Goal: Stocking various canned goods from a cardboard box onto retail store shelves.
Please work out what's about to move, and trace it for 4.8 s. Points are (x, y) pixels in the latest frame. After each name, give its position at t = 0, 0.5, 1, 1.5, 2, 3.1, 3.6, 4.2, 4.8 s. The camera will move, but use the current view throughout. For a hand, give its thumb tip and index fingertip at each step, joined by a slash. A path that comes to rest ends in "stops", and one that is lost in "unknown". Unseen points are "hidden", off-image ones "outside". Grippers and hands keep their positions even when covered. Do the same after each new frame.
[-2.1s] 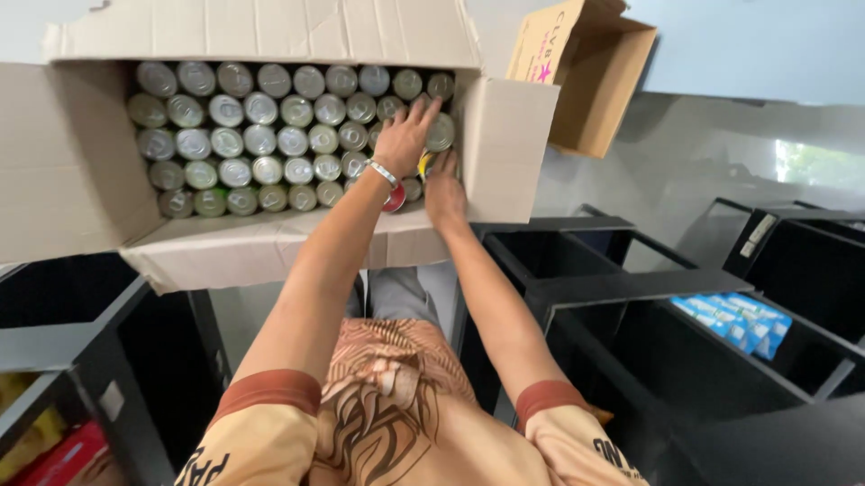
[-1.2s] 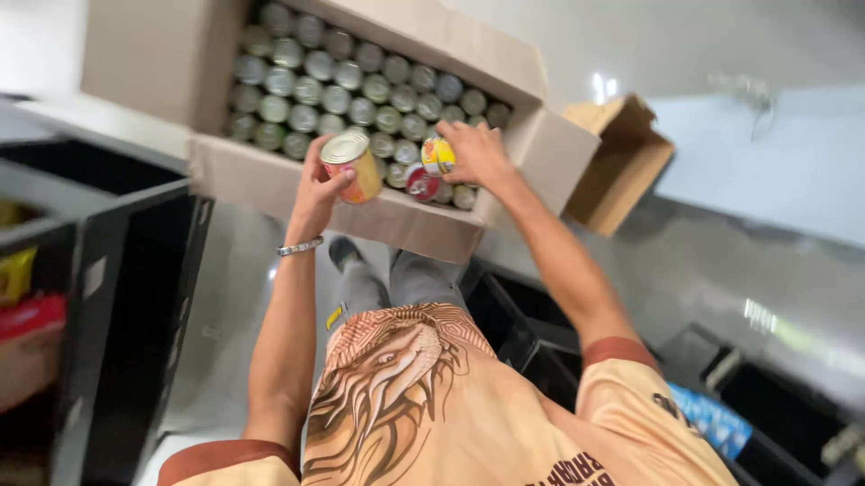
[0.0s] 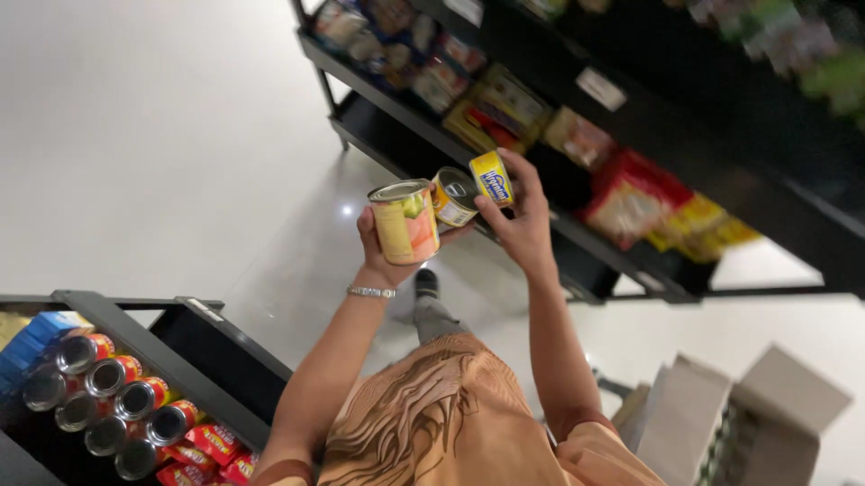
large peach-and-yellow can: (404, 221) (299, 82) outside outside outside outside outside outside outside
small yellow tuna can: (492, 180) outside outside outside outside outside outside outside outside
small yellow tuna can: (454, 197) (335, 33) outside outside outside outside outside outside outside
left hand: (358, 206)/(429, 182) (243, 64)/(313, 34) outside outside outside outside outside outside outside
right hand: (476, 202)/(502, 152) (333, 65)/outside outside outside outside outside outside outside outside

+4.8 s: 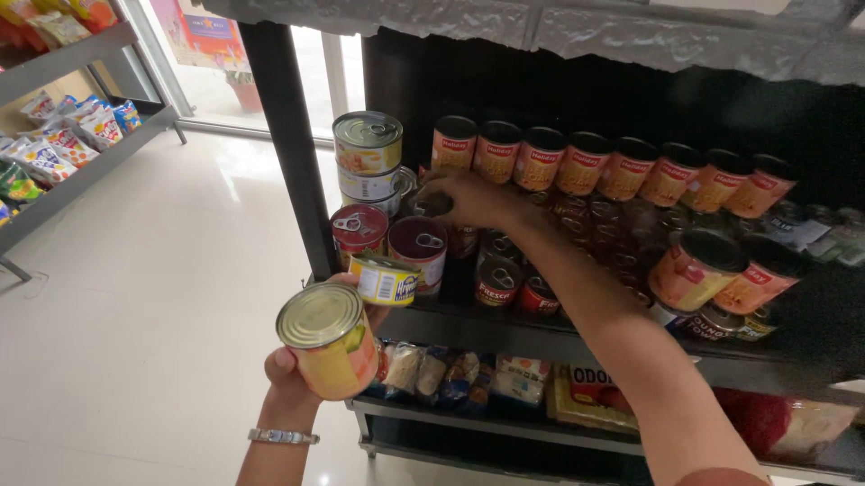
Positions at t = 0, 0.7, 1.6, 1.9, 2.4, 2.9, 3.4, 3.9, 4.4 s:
large peach-and-yellow can: (328, 340) (363, 296) (356, 298) (395, 263) (486, 173) (475, 172) (464, 179) stops
small yellow tuna can: (385, 279) (409, 240) (418, 199) stops
large peach-and-yellow can: (696, 270) (696, 270) (696, 270) (696, 270) (696, 270) (696, 270) (702, 269) (530, 184) (515, 190)
large peach-and-yellow can: (761, 278) (761, 278) (761, 278) (761, 278) (761, 278) (761, 278) (747, 279) (593, 210) (564, 208)
left hand: (281, 349)/(354, 276) (324, 299)/(387, 238) (338, 311)/(367, 246) (389, 264)/(386, 214) (477, 179)/(483, 150) (488, 189)/(467, 149) (721, 297)/(704, 224) (551, 191)/(517, 142) (519, 187)/(530, 159)
right hand: (432, 226)/(420, 197) (416, 268)/(385, 213) (404, 213)/(405, 186) (458, 204)/(447, 170) (468, 211)/(491, 134) (558, 223)/(566, 182) (720, 296)/(747, 236) (580, 228)/(596, 173) (563, 234)/(566, 167)

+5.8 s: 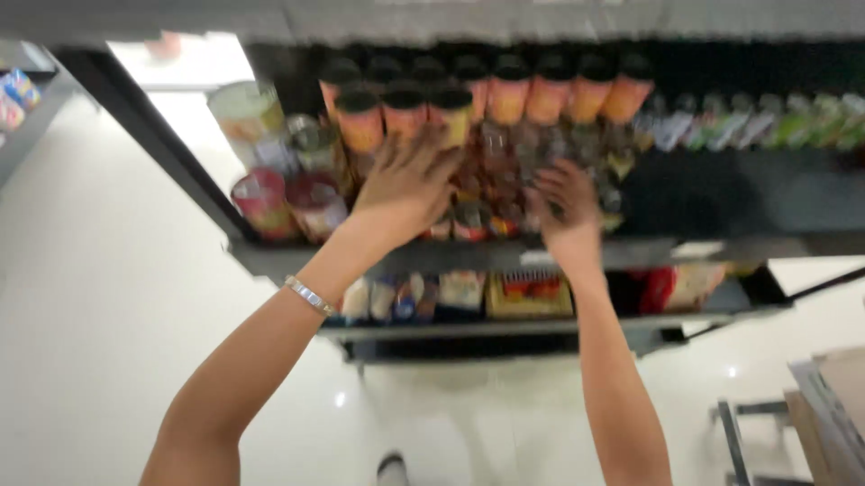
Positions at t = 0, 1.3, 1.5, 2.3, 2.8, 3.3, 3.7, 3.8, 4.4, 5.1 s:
left hand: (446, 192)/(454, 153) outside (129, 467)/(113, 435) outside/(812, 460) outside outside outside outside outside outside
right hand: (527, 195)/(549, 163) (257, 439)/(243, 417) (294, 405)/(286, 382) outside outside outside outside outside outside outside

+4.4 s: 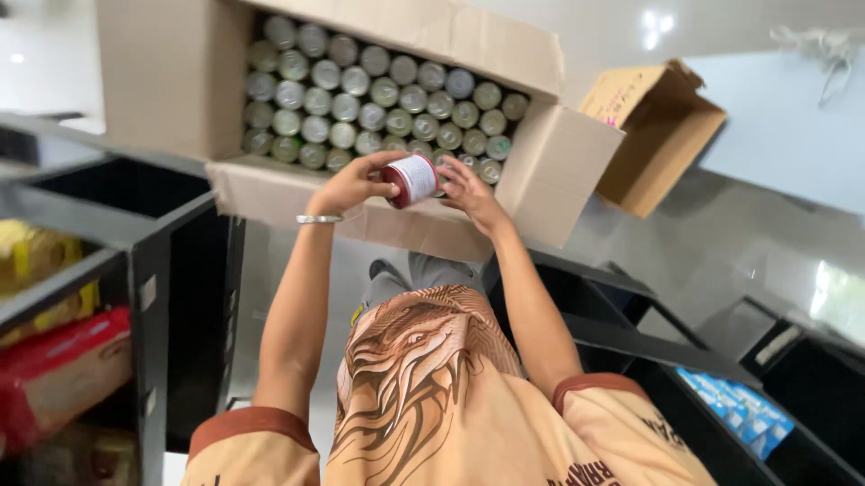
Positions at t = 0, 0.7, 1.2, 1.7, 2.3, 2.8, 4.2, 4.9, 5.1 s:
red Jolly can: (411, 180) outside outside outside outside outside outside outside outside
left hand: (395, 194)/(408, 156) outside outside outside outside outside outside outside outside
right hand: (448, 186)/(445, 158) outside outside outside outside outside outside outside outside

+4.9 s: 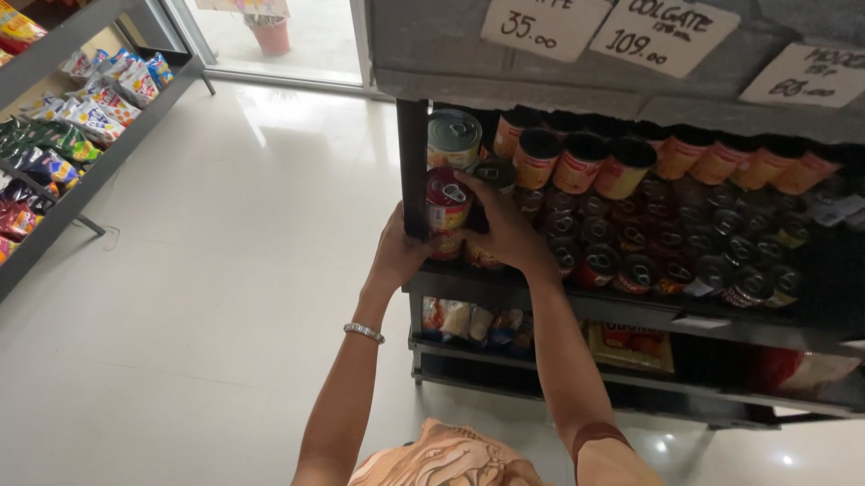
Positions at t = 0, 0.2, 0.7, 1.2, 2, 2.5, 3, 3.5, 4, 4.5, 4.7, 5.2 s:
left hand: (442, 239)/(426, 202) (442, 247)/(393, 186) (718, 401)/(743, 382) outside outside outside outside outside outside outside outside outside
right hand: (452, 237)/(456, 172) (488, 220)/(491, 160) (760, 392)/(768, 373) outside outside outside outside outside outside outside outside outside

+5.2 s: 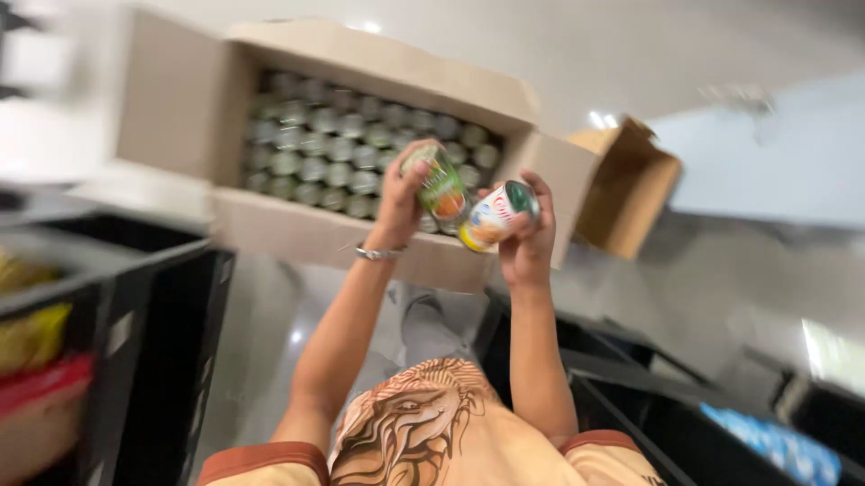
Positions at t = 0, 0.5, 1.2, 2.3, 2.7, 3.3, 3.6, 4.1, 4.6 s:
green-label can: (437, 184) outside outside outside outside outside outside hidden hidden
white Century can with green lid: (497, 216) outside outside outside outside outside hidden hidden hidden
left hand: (423, 166)/(436, 151) outside outside outside outside outside outside outside (335, 217)/(326, 186)
right hand: (522, 221)/(522, 172) outside outside outside outside outside outside outside (425, 201)/(436, 188)

